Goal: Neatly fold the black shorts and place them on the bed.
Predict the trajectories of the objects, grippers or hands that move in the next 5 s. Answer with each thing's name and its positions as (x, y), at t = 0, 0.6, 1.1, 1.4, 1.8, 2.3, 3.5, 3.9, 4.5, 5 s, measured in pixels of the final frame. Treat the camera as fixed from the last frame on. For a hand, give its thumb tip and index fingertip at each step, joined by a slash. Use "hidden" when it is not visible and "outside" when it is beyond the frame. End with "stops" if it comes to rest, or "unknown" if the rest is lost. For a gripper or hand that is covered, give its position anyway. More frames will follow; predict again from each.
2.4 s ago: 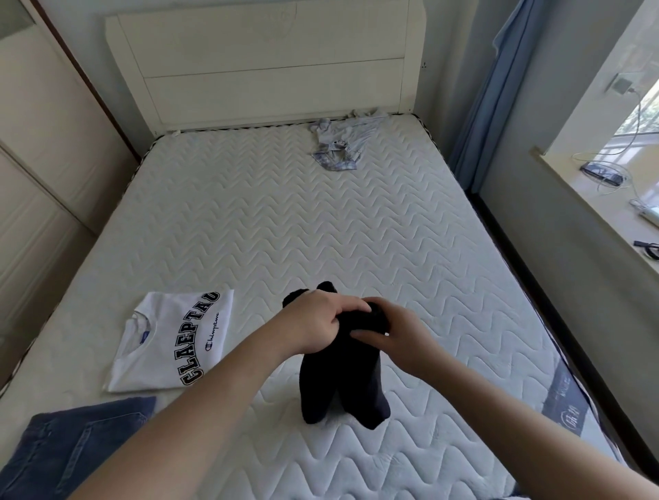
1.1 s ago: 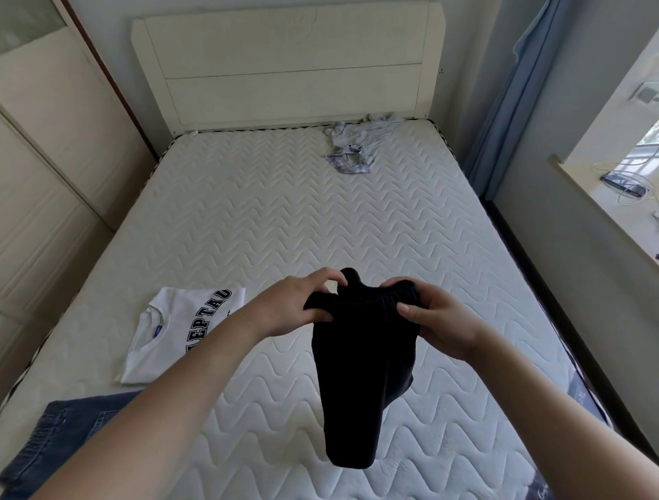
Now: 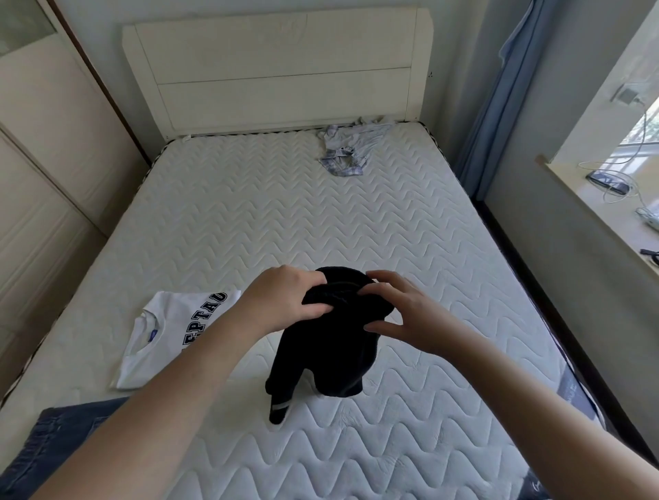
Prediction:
black shorts: (329, 345) (313, 367) (324, 355) (325, 361) (376, 429) (365, 447) (341, 356) (342, 355) (340, 359) (347, 356)
left hand: (330, 303)/(324, 287) (305, 319)/(298, 302) (280, 317)/(276, 311) (294, 322)/(287, 317) (324, 380)/(327, 332) (319, 371)/(321, 349) (310, 288)/(308, 293) (312, 284)/(304, 286) (363, 368)/(367, 345) (375, 385)/(370, 354)
right hand: (365, 323)/(359, 289) (348, 336)/(362, 309) (352, 304)/(361, 296) (371, 311)/(378, 285) (413, 374)/(415, 345) (380, 360)/(382, 337) (344, 284)/(347, 277) (343, 284)/(348, 273) (387, 368)/(393, 367) (402, 369)/(405, 369)

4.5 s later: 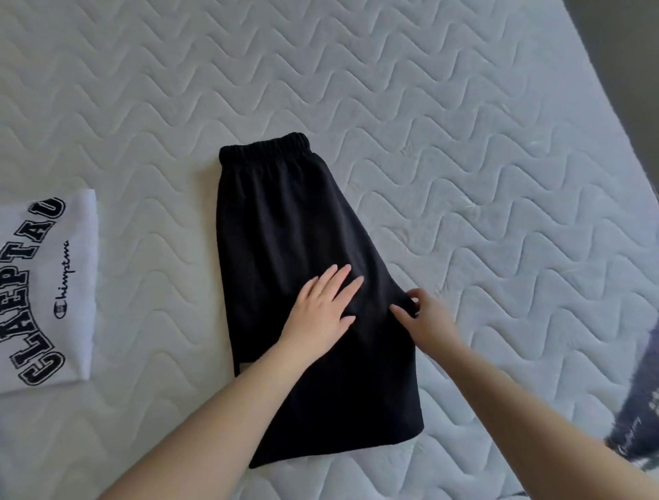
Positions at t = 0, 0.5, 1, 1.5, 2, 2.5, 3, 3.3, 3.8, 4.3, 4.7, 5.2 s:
black shorts: (309, 299) (321, 293) (314, 295) (314, 297) (313, 306) (310, 301) (313, 296) (318, 299) (324, 310) (324, 311) (329, 305) (341, 343)
left hand: (352, 313)/(357, 272) (373, 336)/(361, 282) (357, 371)/(345, 321) (267, 424)/(249, 420) (259, 447)/(268, 443) (349, 442)/(351, 412) (349, 370)/(353, 358) (350, 370)/(363, 361) (374, 400)/(370, 371) (405, 429)/(412, 399) (438, 327)/(426, 316) (400, 319)/(398, 304)
right hand: (392, 304)/(402, 298) (420, 305)/(423, 300) (419, 314)/(420, 317) (382, 414)/(391, 402) (418, 413)/(418, 422) (401, 406)/(408, 411) (413, 412)/(420, 375) (386, 436)/(395, 374) (426, 436)/(414, 451) (416, 407)/(415, 389) (412, 397)/(419, 402) (432, 399)/(426, 402)

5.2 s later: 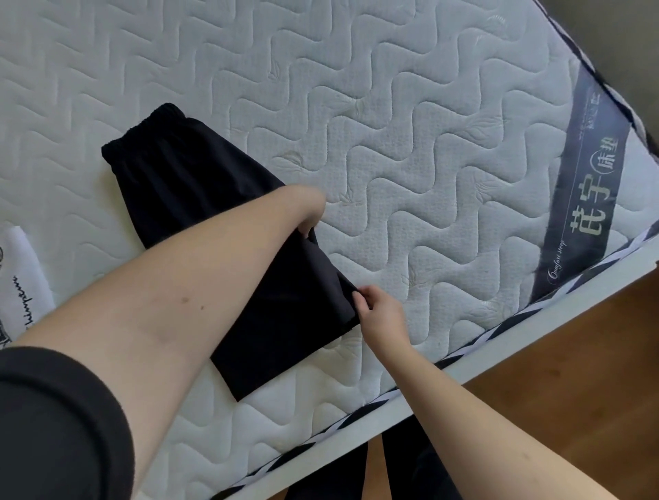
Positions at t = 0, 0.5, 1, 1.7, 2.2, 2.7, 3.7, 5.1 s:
black shorts: (257, 273) (269, 269) (257, 265) (252, 253) (248, 255) (225, 224) (254, 253) (251, 255)
left hand: (308, 234)/(310, 223) (330, 197)/(319, 203) (299, 214)/(319, 213) (315, 195)/(312, 197) (299, 215)/(305, 211) (292, 207)/(294, 201) (316, 173)/(328, 175) (297, 214)/(306, 211)
right hand: (355, 291)/(350, 296) (388, 275)/(382, 275) (316, 304)/(305, 305) (312, 253)/(325, 253) (314, 245)/(320, 243) (332, 239)/(329, 240) (386, 252)/(385, 252) (355, 271)/(345, 254)

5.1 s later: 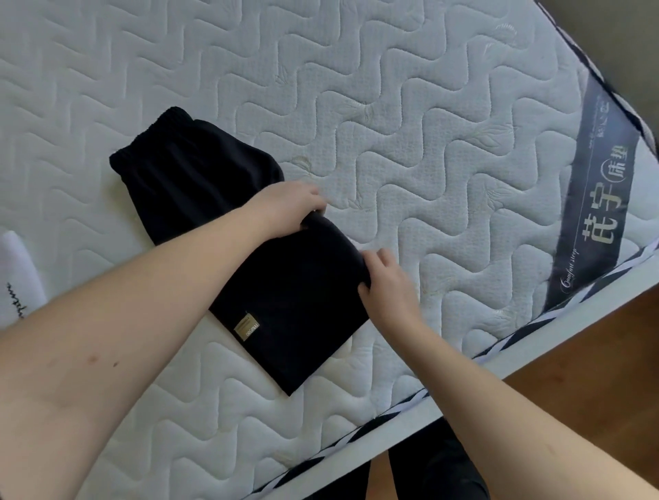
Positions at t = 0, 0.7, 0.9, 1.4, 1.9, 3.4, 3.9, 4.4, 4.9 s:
black shorts: (259, 263) (230, 256) (233, 260) (236, 253) (239, 247) (237, 239) (241, 240) (240, 237) (231, 239)
left hand: (306, 220)/(315, 217) (240, 259)/(239, 242) (241, 216)/(210, 208) (233, 208)/(233, 196) (240, 167)/(243, 174) (355, 295)/(356, 287) (303, 238)/(284, 247) (275, 252)/(271, 237) (270, 264)/(245, 237)
right hand: (366, 279)/(355, 262) (322, 351)/(307, 315) (293, 337)/(306, 324) (333, 294)/(337, 294) (340, 266)/(338, 260) (397, 305)/(368, 323) (366, 304)/(370, 309) (359, 308)/(369, 311) (343, 293)/(346, 270)

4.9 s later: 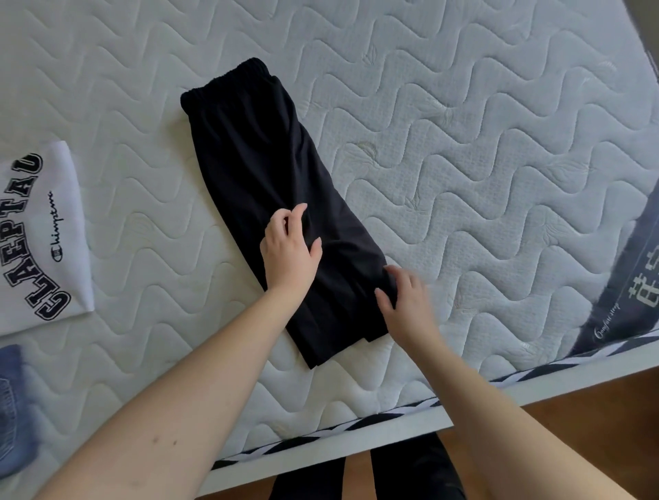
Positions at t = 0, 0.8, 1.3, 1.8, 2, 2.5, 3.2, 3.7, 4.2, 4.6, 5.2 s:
black shorts: (285, 206) (299, 241) (300, 298) (300, 338) (299, 324) (293, 253) (295, 226) (297, 228) (290, 159) (296, 139) (298, 227)
left hand: (315, 241)/(299, 207) (302, 368)/(300, 363) (288, 430)/(264, 410) outside/(297, 461) (255, 484)/(279, 435) (242, 273)/(240, 260) (233, 179)/(227, 165) (293, 188)/(289, 137) (284, 129)/(285, 103) (249, 146)/(277, 131) (254, 303)/(267, 274)
right hand: (381, 288)/(388, 265) (373, 333)/(390, 337) (389, 406)/(401, 388) (424, 493)/(375, 445) (405, 431)/(385, 408) (362, 253)/(366, 258) (329, 153)/(322, 159) (316, 160)/(330, 170) (308, 118)/(315, 98) (322, 189)/(317, 159) (372, 256)/(371, 245)

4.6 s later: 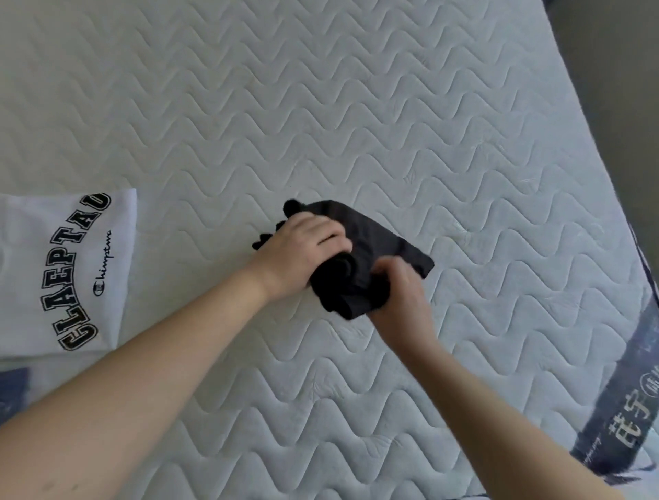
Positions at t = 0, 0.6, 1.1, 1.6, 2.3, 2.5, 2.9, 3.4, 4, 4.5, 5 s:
black shorts: (355, 256) (329, 312) (326, 310) (324, 310) (330, 344) (329, 345) (316, 357) outside hidden hidden hidden
left hand: (317, 253)/(341, 246) (275, 375)/(293, 350) (297, 359)/(281, 354) (311, 360)/(282, 364) (289, 355)/(277, 351) (290, 352)/(279, 350) (259, 368)/(254, 346) outside unknown
right hand: (367, 298)/(370, 277) (392, 354)/(391, 343) (360, 333)/(359, 336) (409, 296)/(421, 281) (387, 342)/(403, 338) (376, 320)/(386, 317) (369, 333)/(370, 321) outside unknown

